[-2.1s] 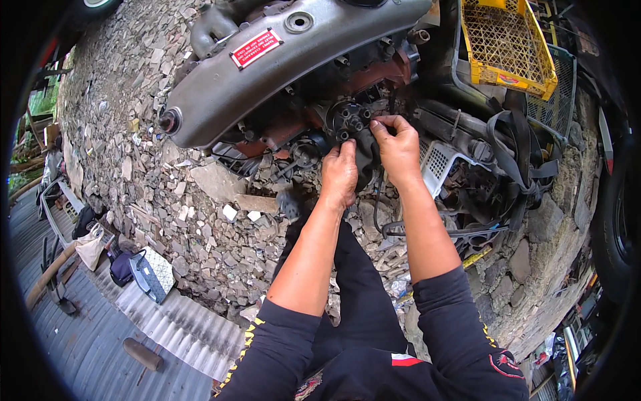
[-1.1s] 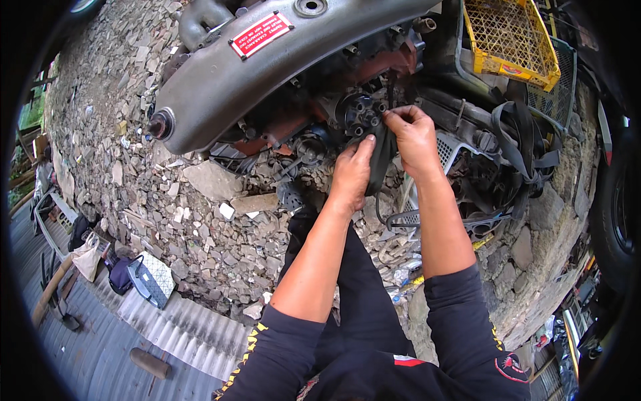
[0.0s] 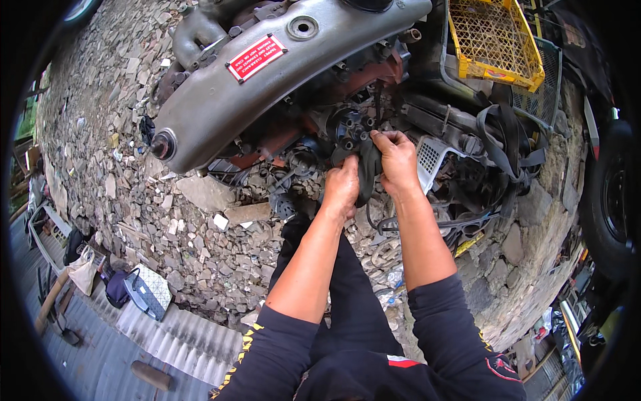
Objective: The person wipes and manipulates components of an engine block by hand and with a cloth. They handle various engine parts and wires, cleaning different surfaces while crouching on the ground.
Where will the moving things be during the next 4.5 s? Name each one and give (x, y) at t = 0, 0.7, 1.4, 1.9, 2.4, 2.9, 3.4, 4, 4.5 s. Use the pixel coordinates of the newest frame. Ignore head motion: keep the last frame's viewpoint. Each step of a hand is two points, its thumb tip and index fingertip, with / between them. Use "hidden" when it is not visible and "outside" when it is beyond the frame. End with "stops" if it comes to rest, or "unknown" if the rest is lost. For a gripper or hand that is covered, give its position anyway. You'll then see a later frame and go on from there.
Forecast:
dark green cloth: (368, 170) (367, 167) (370, 157) (394, 153) (365, 161) stops
left hand: (353, 154)/(365, 171) (351, 155)/(362, 165) (357, 148)/(367, 162) (387, 147)/(385, 161) (349, 157)/(356, 170) (352, 144)/(362, 161) (354, 141)/(364, 152) (355, 145)/(364, 151) (359, 158)/(356, 175)
right hand: (374, 131)/(378, 136) (375, 133)/(377, 139) (379, 135)/(379, 141) (401, 139)/(401, 144) (379, 129)/(382, 126) (378, 137)/(374, 132) (377, 157)/(374, 144) (379, 154)/(374, 142) (380, 158)/(381, 151)

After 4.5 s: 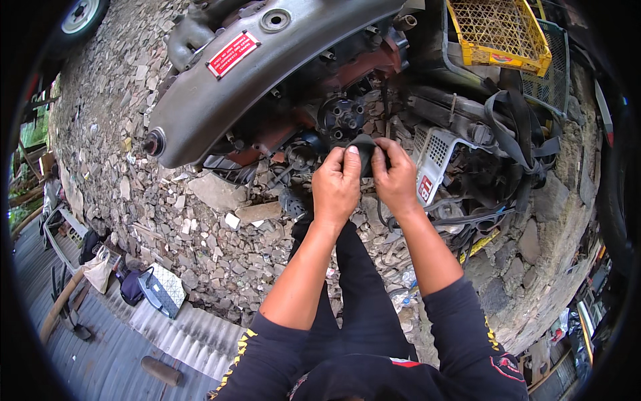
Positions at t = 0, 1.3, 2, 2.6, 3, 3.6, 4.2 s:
dark green cloth: (365, 154) (330, 159) (326, 150) (327, 163) (332, 167) (326, 158) (326, 156)
left hand: (352, 149)/(352, 167) (323, 121)/(323, 139) (319, 123)/(313, 122) (324, 134)/(320, 129) (335, 127)/(323, 124) (319, 143)/(328, 129) (318, 121)/(305, 119)
right hand: (377, 148)/(377, 142) (353, 161)/(343, 138) (352, 152)/(346, 135) (345, 161)/(347, 139) (347, 165)/(346, 141) (344, 175)/(345, 139) (348, 175)/(348, 141)

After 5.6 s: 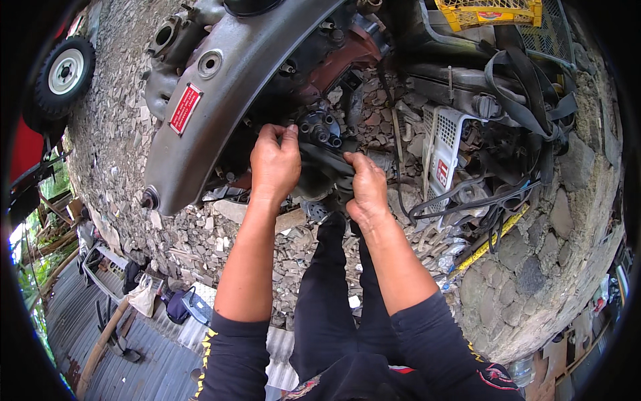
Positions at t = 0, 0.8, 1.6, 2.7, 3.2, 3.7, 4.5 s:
dark green cloth: (320, 166) (322, 169) (330, 168) (319, 170) (340, 168) (355, 195) (341, 159)
left hand: (293, 127)/(286, 136) (290, 135)/(285, 145) (297, 138)/(295, 147) (286, 142)/(283, 149) (302, 133)/(299, 143) (324, 187)/(321, 191) (317, 152)/(332, 150)
right hand: (351, 153)/(342, 155) (350, 155)/(343, 154) (355, 155)/(350, 160) (344, 152)/(339, 155) (361, 151)/(356, 154) (382, 168)/(377, 173) (352, 106)/(351, 114)

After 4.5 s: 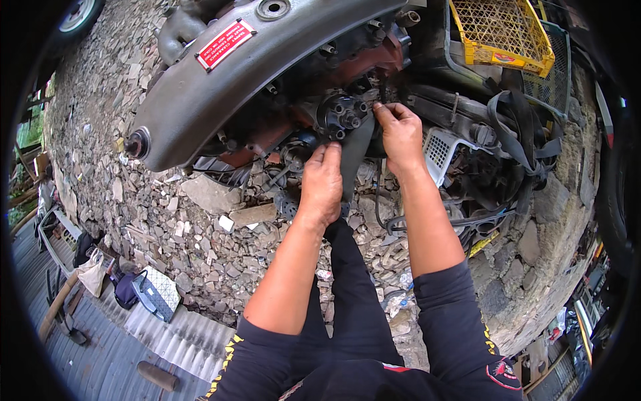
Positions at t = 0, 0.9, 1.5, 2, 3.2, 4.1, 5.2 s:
dark green cloth: (355, 152) (352, 158) (357, 154) (357, 149) (384, 166) (332, 166) (323, 149)
left hand: (335, 139)/(347, 142) (330, 144)/(342, 147) (339, 145)/(349, 148) (347, 141)/(344, 149) (359, 160)/(363, 168) (355, 110)/(345, 92) (343, 94)/(328, 88)
right hand: (377, 104)/(372, 112) (375, 103)/(377, 111) (372, 120)/(368, 128) (360, 144)/(353, 157) (409, 146)/(401, 150) (351, 140)/(341, 145) (349, 142)/(340, 149)

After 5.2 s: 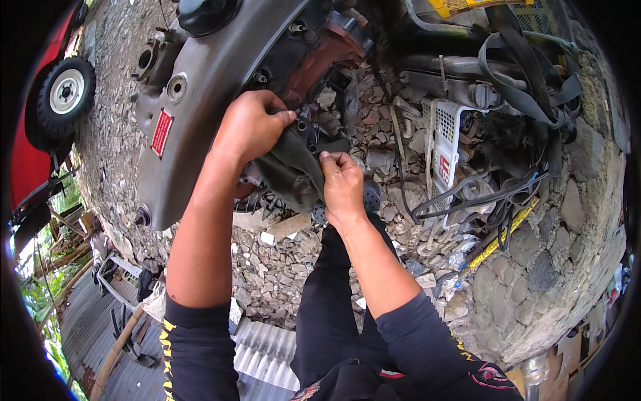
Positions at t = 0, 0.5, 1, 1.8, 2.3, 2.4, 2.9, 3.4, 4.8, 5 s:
dark green cloth: (294, 168) (297, 166) (292, 165) (296, 168) (309, 195) (302, 192) (307, 158) (302, 158) (309, 146) (301, 146)
left hand: (291, 112)/(279, 110) (288, 112)/(276, 111) (281, 107)/(268, 108) (283, 121)/(272, 119) (280, 187)/(275, 183) (277, 177)/(273, 177) (284, 150)/(291, 159) (277, 144)/(280, 151) (283, 133)/(279, 140) (268, 119)/(268, 129)
right hand: (324, 151)/(317, 161) (327, 136)/(326, 146) (317, 141)/(317, 152) (325, 159)/(323, 170) (339, 181)/(338, 182) (327, 184)/(329, 178) (303, 110)/(318, 110) (295, 113)/(306, 104) (279, 107)/(287, 95) (279, 121)/(287, 110)

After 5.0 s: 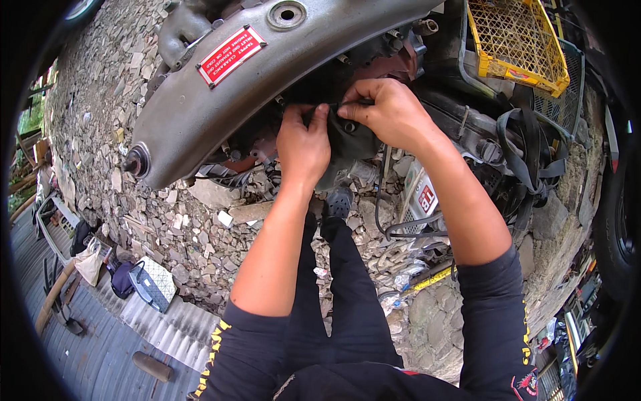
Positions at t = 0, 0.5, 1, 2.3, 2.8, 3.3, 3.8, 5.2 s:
dark green cloth: (349, 143) (355, 150) (357, 145) (366, 145) (348, 152) (353, 158) (352, 158) (338, 158)
left hand: (325, 103)/(314, 111) (330, 115)/(320, 125) (336, 133)/(325, 142) (344, 138)/(331, 143) (323, 136)/(310, 141) (343, 134)/(330, 135) (335, 134)/(321, 139) (319, 129)/(309, 135)
right hand: (342, 110)/(348, 102) (330, 111)/(333, 101) (334, 96)/(336, 93) (377, 105)/(378, 113) (387, 116)/(389, 120) (378, 141)/(377, 148) (379, 142)/(379, 131) (371, 135)/(375, 148)

